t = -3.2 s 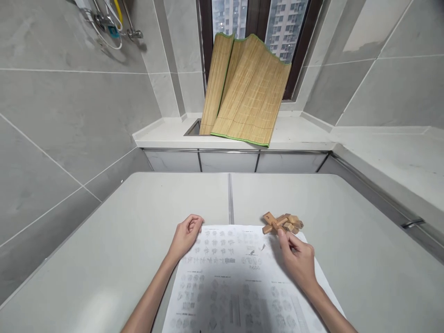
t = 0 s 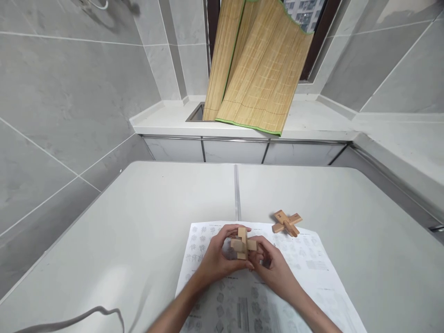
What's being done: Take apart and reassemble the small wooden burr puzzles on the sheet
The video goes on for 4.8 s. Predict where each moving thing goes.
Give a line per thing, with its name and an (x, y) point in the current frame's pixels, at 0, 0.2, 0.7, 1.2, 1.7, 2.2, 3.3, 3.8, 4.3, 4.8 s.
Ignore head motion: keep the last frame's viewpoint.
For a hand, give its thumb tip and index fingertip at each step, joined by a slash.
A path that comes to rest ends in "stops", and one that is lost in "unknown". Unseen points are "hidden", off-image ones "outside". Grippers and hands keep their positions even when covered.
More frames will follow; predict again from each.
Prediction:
light notched wooden block: (242, 243) (239, 239) (227, 225) (223, 222) (211, 220) (212, 242) (211, 240) (212, 247) stops
light notched wooden block: hidden hidden hidden (227, 244) (227, 244) (227, 244) (226, 245) (223, 244) (219, 249) (218, 249)
light notched wooden block: (249, 245) (247, 239) (245, 239) (241, 240) (244, 245) (243, 246) (240, 251) (236, 255) (229, 258) (226, 251)
left hand: (256, 270)/(247, 231) (253, 265)/(244, 228) (236, 233)/(234, 218) (229, 226)/(227, 215) (220, 227)/(211, 209) (218, 254)/(216, 230) (225, 236)/(220, 239) (232, 254)/(229, 229) (237, 268)/(234, 233) (230, 259)/(228, 232)
right hand: (245, 255)/(244, 248) (246, 252)/(245, 236) (251, 243)/(249, 238) (248, 248)/(248, 244) (248, 247)/(248, 243) (248, 249)/(247, 244) (242, 254)/(245, 252) (240, 260)/(238, 253) (242, 262)/(233, 251) (243, 261)/(234, 252)

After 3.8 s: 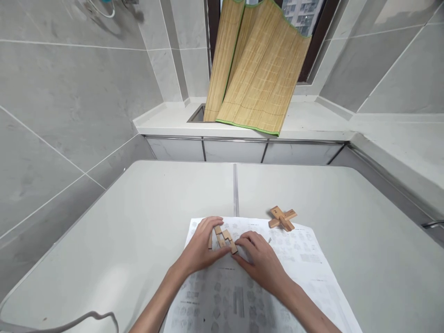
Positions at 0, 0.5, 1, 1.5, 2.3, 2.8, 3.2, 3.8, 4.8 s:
light notched wooden block: (210, 240) (212, 244) (211, 242) (195, 231) (188, 228) stops
light notched wooden block: (220, 237) (217, 241) (215, 242) (201, 229) (194, 228) stops
light notched wooden block: (230, 241) (223, 243) (221, 238) (206, 228) (199, 222) stops
brown notched wooden slat: (282, 218) (282, 218) (282, 218) (282, 218) (282, 218) (282, 218) (282, 218) (262, 215) (237, 236)
brown slotted wooden slat: (282, 218) (282, 218) (282, 218) (282, 218) (282, 218) (282, 218) (282, 218) (264, 216) (246, 236)
left hand: (229, 247)/(227, 224) (233, 260)/(231, 227) (227, 252)/(226, 226) (212, 239)/(210, 218) (250, 233)/(244, 242) (240, 227)/(234, 239) (232, 224)/(231, 217) (243, 230)/(243, 221) (257, 262)/(246, 216)
right hand: (237, 252)/(235, 246) (239, 254)/(230, 244) (240, 253)/(231, 245) (241, 253)/(232, 245) (257, 227)/(257, 218) (267, 224)/(271, 212) (272, 220)/(278, 209) (264, 226)/(264, 234) (256, 230)/(256, 234)

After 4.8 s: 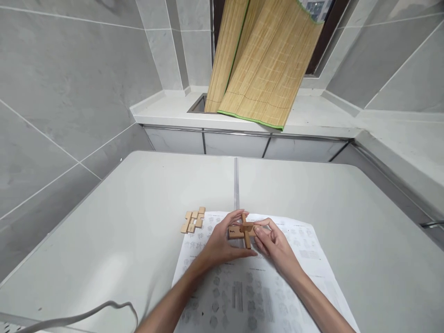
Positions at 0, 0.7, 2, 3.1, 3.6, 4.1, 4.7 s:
brown notched wooden slat: (248, 228) (247, 230) (257, 208) (246, 226) (248, 228) stops
brown slotted wooden slat: (246, 232) (247, 235) (262, 214) (249, 228) (258, 236) (263, 237) (266, 236)
left hand: (257, 258)/(246, 211) (259, 264)/(248, 216) (243, 227)/(243, 227) (237, 217)/(242, 222) stops
right hand: (257, 226)/(256, 230) (257, 230)/(257, 232) (269, 219)/(268, 220) (261, 229)/(256, 226) (265, 236)/(254, 227) (265, 233)/(259, 227) (267, 231)/(261, 223)

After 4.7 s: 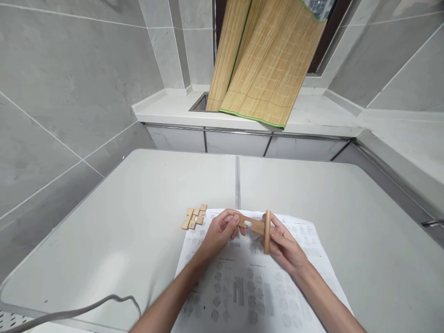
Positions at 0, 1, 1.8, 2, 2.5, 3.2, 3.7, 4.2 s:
brown notched wooden slat: (251, 224) (251, 222) (250, 224) (241, 218) (243, 241) (243, 240) hidden hidden
brown slotted wooden slat: (267, 232) (268, 230) (272, 231) (275, 222) (253, 232) (252, 239) (240, 235) (229, 223)
left hand: (240, 215)/(243, 221) (239, 214)/(238, 221) (236, 212)/(236, 218) (229, 207)/(231, 213) (240, 222)/(244, 223) (232, 219)/(239, 214) (235, 221)/(241, 210) (234, 225)/(237, 211)
right hand: (267, 227)/(261, 220) (269, 225)/(264, 220) (272, 223)/(261, 221) (277, 216)/(266, 212) (252, 228)/(248, 214) (245, 251)/(242, 225) (240, 256)/(236, 227) (243, 246)/(237, 223)

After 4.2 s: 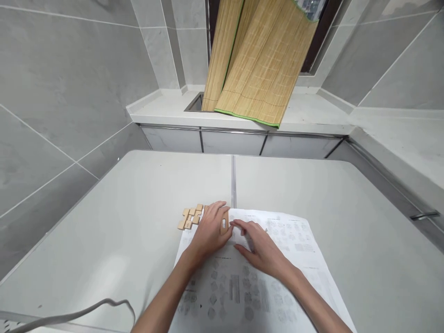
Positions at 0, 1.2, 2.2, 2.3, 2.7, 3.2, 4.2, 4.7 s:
light notched wooden block: (198, 214) (198, 214) (198, 214) (198, 214) (198, 214) (204, 219) (219, 231) (258, 244)
left hand: (229, 225)/(233, 211) (243, 244)/(251, 244) (245, 245)/(255, 243) (245, 244)/(255, 243) (244, 241)/(251, 242) (216, 215)/(216, 212) (233, 243)/(224, 224) (277, 272)/(263, 241)
right hand: (238, 245)/(233, 223) (254, 239)/(246, 242) (257, 234)/(249, 230) (257, 234)/(249, 231) (256, 227)/(249, 227) (255, 228)/(249, 228) (259, 222)/(254, 222) (266, 216)/(263, 213)

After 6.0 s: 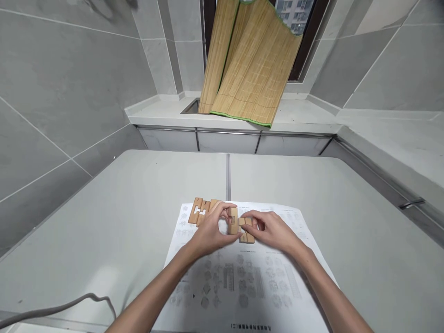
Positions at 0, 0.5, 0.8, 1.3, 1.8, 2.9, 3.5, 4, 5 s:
light notched wooden block: (233, 220) (230, 217) (231, 220) (232, 220) (231, 222) (229, 218) (227, 215) (231, 211) (218, 210)
light notched wooden block: (243, 230) (246, 218) (251, 212) (246, 214) (230, 215) (232, 221) (231, 222) (241, 223) (241, 226)
left hand: (242, 235)/(238, 210) (244, 235)/(234, 208) (241, 234)/(236, 213) (246, 240)/(239, 209) (245, 235)/(237, 213) (243, 235)/(236, 211) (239, 234)/(233, 205) (235, 215)/(239, 224) (217, 201)/(226, 207)
right hand: (243, 225)/(242, 223) (248, 214)/(244, 211) (253, 205)/(250, 203) (248, 209)/(242, 202) (242, 221)/(235, 217) (244, 226)/(240, 219) (241, 227)/(239, 220) (242, 225)/(242, 220) (244, 229)/(242, 226)

